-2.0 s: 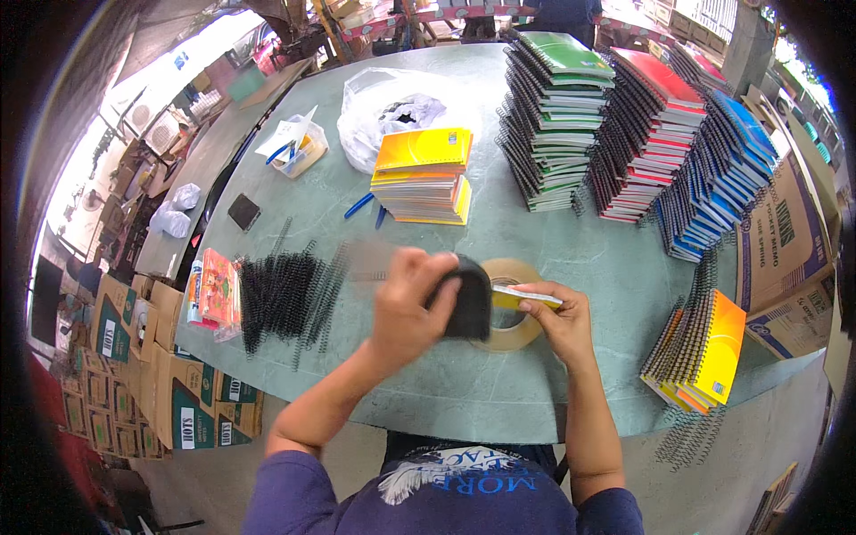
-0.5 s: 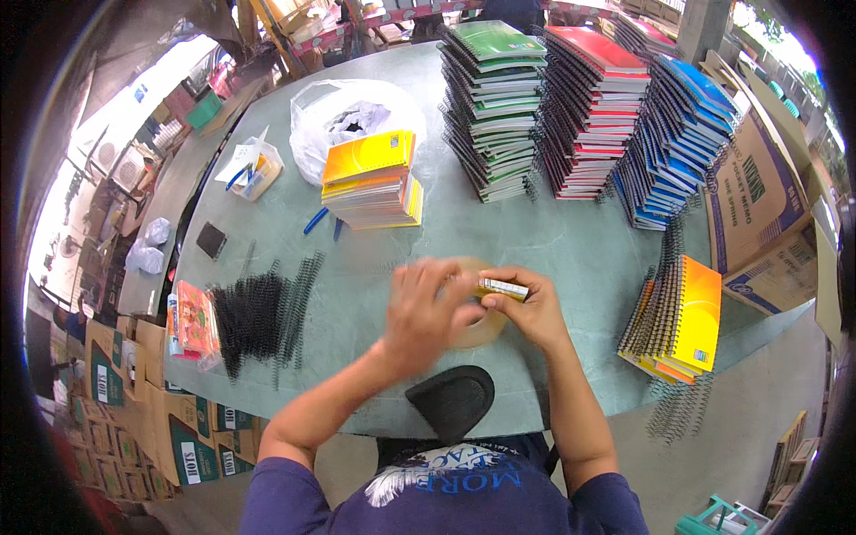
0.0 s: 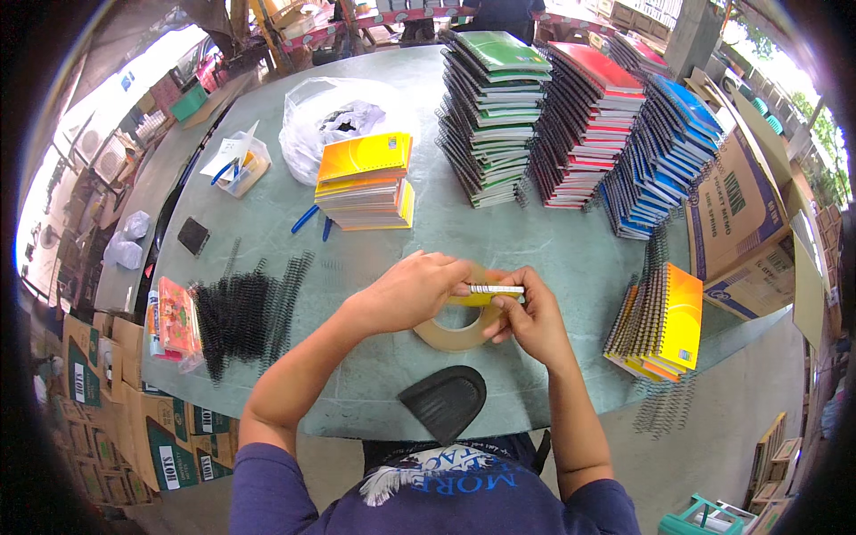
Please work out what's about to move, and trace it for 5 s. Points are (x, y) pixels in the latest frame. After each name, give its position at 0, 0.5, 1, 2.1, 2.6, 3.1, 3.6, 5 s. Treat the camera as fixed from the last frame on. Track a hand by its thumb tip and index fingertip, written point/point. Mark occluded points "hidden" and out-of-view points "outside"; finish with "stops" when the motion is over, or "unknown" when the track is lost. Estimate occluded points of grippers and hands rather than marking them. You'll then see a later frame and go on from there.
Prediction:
yellow-orange pocket notebook: (479, 293) (474, 292) (476, 292) (481, 295) (489, 296) (495, 310) (484, 299) (701, 292)
black spiral coil: hidden (367, 281) (466, 286) (477, 284) (492, 287) (416, 274) (441, 266) (734, 315)
left hand: (462, 298)/(465, 283) (456, 303)/(452, 279) (468, 299)/(462, 273) (477, 292)/(470, 273) (485, 295)/(483, 282) (499, 312)/(509, 293) (506, 312)/(512, 289) (539, 365)/(555, 341)
right hand: (497, 292)/(493, 288) (489, 289)/(481, 278) (488, 294)/(484, 277) (509, 293)/(497, 276) (514, 301)/(510, 289) (518, 311)/(517, 297) (518, 313)/(515, 307) (707, 311)/(713, 286)

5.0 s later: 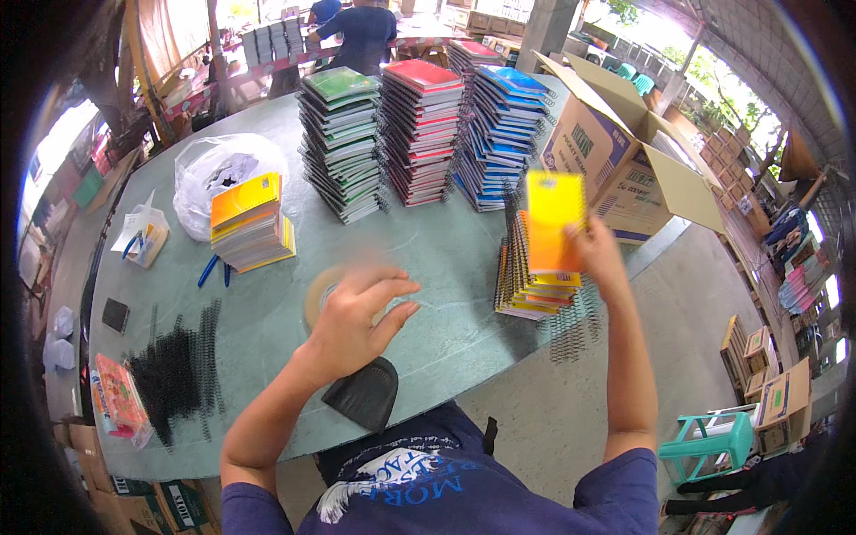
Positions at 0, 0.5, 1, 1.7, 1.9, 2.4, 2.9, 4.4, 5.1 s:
yellow-orange pocket notebook: (555, 222) (536, 247) (545, 257) (549, 245) stops
yellow-orange pocket notebook: (245, 198) (245, 198) (245, 198) (245, 198) (245, 198) (277, 230) (339, 313) (309, 287) (304, 286)
black spiral coil: (584, 221) (506, 244) (520, 254) hidden hidden hidden hidden hidden hidden
black spiral coil: hidden hidden hidden hidden hidden hidden hidden (215, 351) (271, 300)
left hand: (410, 316)/(414, 290) (456, 313)/(461, 274) (504, 201)/(539, 231) (489, 234)/(500, 247) (290, 212)/(288, 202) (262, 254)/(270, 233) (336, 331)/(331, 312) (217, 340)/(207, 335) (272, 303)/(274, 297)
right hand: (569, 235)/(569, 215) (573, 231)/(566, 229) (582, 237)/(543, 243) (608, 266)/(585, 261) (670, 288)/(670, 272) (375, 274)/(383, 243) (353, 321)/(352, 289) (330, 277)/(323, 268) (311, 285)/(308, 280)

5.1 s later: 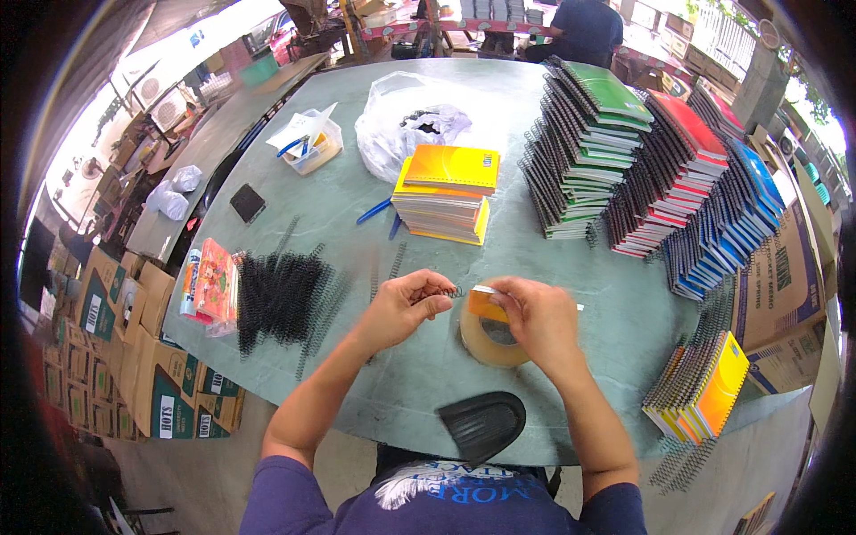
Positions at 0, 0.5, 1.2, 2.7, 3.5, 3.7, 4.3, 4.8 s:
black rubber pad: (481, 424) (481, 424) (481, 424) (402, 309) (481, 327) (483, 367) (492, 307) (494, 426)
yellow-orange pocket notebook: (498, 304) (493, 304) (491, 310) (523, 313) (523, 326) (514, 322) (531, 327) (497, 314)
black spiral coil: (448, 292) (457, 299) (461, 300) (461, 293) (453, 301) (451, 303) (469, 302) (485, 301)
left hand: (449, 297)/(453, 288) (463, 308)/(463, 295) (456, 307)/(458, 295) (390, 285)/(365, 252) (464, 308)/(465, 289) (478, 345)/(490, 330) (494, 305)/(496, 282) (511, 407)/(511, 388)
right hand: (501, 300)/(499, 291) (501, 305)/(492, 291) (499, 313)/(484, 296) (540, 305)/(545, 288) (526, 327)/(524, 315) (522, 328)/(520, 315) (516, 340)/(509, 317) (517, 333)/(513, 304)

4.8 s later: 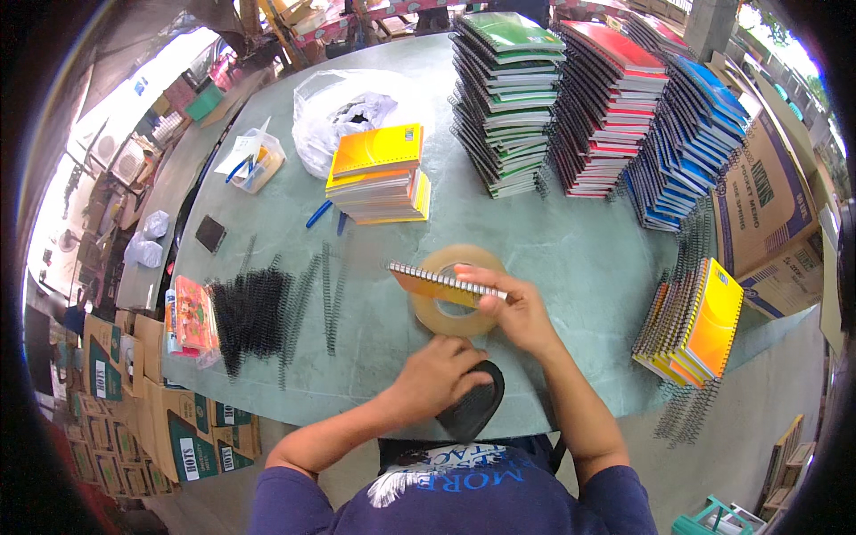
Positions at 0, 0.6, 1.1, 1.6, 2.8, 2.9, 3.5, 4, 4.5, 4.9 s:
yellow-orange pocket notebook: (447, 286) (487, 305) (454, 301) (544, 340) (715, 321) stops
yellow-orange pocket notebook: (377, 148) (377, 148) (377, 148) (377, 148) (377, 148) (377, 148) (424, 191) (441, 274) (436, 281) (449, 289)
black spiral coil: (435, 276) (395, 287) (403, 283) (546, 326) (695, 314) stops
black spiral coil: (334, 297) (334, 297) (334, 297) (334, 297) (334, 297) (334, 297) (354, 264) (364, 286) (369, 297) (363, 336)
left hand: (485, 379)/(482, 359) (490, 316)/(490, 288) (503, 324)/(511, 302) (500, 331)/(517, 308) outside outside (365, 263)/(351, 252) (394, 283)/(392, 272) (396, 296)/(392, 273) (392, 294)/(388, 271)
right hand: (471, 302)/(461, 273) (499, 317)/(500, 300) (499, 320)/(503, 304) (560, 352)/(593, 292) (444, 232)/(436, 208) (424, 215)/(414, 192) (447, 195)/(426, 182) (465, 272)/(450, 257) (448, 282)/(436, 267) (423, 289)/(423, 272)

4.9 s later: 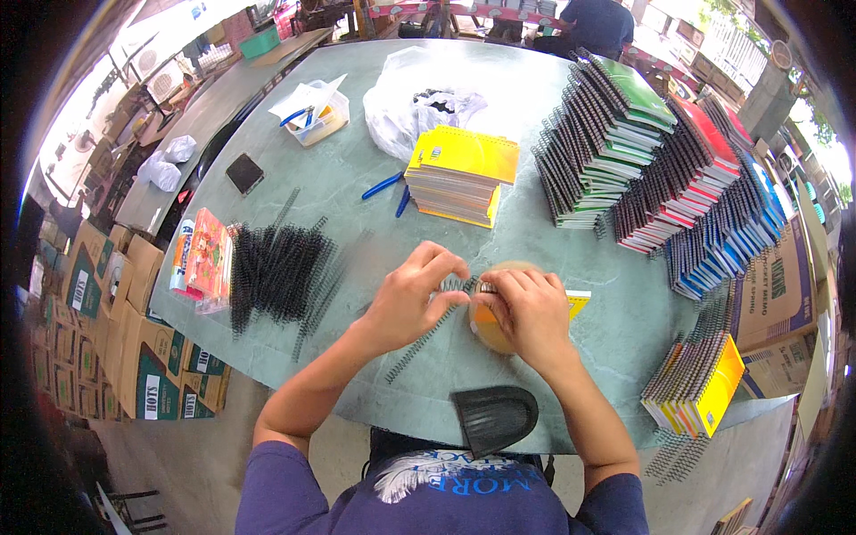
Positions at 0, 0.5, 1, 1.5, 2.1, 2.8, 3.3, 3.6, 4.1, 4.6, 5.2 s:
black rubber pad: (495, 419) (495, 419) (494, 300) (504, 309) (510, 294) (523, 293) (495, 420) (489, 414) stops
yellow-orange pocket notebook: (515, 302) (515, 294) (535, 301) (537, 306) (536, 311) (538, 321) (500, 302) (536, 321) (486, 300) (561, 305) (718, 384)
black spiral coil: (431, 330) (437, 261) hidden hidden (513, 294) (483, 286) (460, 280) (446, 270) (453, 276) (568, 315) (696, 362)
left hand: (463, 294)/(462, 270) (499, 354)/(488, 332) (470, 287)/(487, 255) (484, 284)/(493, 257) (498, 290)/(516, 270) (524, 294)/(533, 272) (515, 396)/(517, 380) (539, 327)/(547, 302) (554, 348)/(564, 332) (543, 371)/(555, 345) (555, 369)/(566, 350)
right hand: (487, 296)/(492, 280) (535, 302)/(542, 287) (543, 307)/(546, 292) (542, 310)/(544, 296) (536, 313)/(537, 300) (526, 328)/(521, 304) (530, 321)/(523, 297) (541, 326)/(537, 303) (539, 338)/(537, 323) (574, 322)/(573, 302) (733, 387)/(741, 372)

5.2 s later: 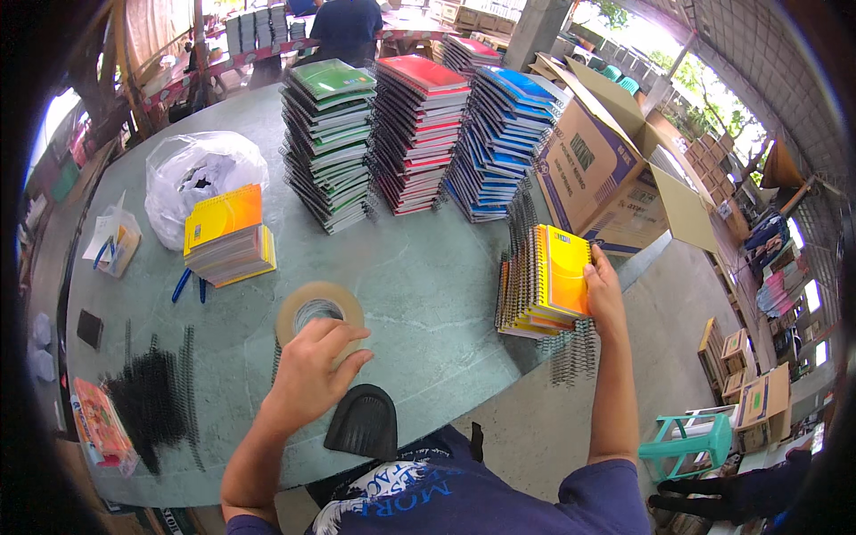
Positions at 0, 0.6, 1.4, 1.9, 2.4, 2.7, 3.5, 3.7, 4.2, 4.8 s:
black rubber pad: (362, 421) (362, 421) (362, 421) (362, 421) (362, 421) (362, 421) (275, 350) (225, 326) (318, 406) (333, 420)
yellow-orange pocket notebook: (225, 215) (223, 216) (297, 316) (298, 313) (304, 318) (309, 317) (317, 308) (324, 310) (313, 316) (318, 320)
black spiral coil: (277, 358) (277, 358) (262, 346) (259, 332) (260, 336) (251, 338) (272, 314) (277, 308) (244, 329) (239, 315)
left hand: (366, 358)/(363, 337) (218, 244)/(211, 228) (263, 358)/(250, 342) (263, 336)/(259, 323) (259, 341)/(250, 328) (257, 343)/(248, 330) (272, 344)/(264, 323) (235, 327)/(219, 314) (313, 386)/(301, 364) (318, 395)/(306, 376)
right hand: (586, 263)/(588, 246) (558, 326)/(556, 293) (290, 320)/(295, 311) (293, 319)/(290, 309) (287, 329)/(284, 317) (277, 328)/(275, 314) (332, 301)/(328, 290) (337, 307)/(331, 291) (331, 312)/(324, 301) (331, 316)/(323, 303)

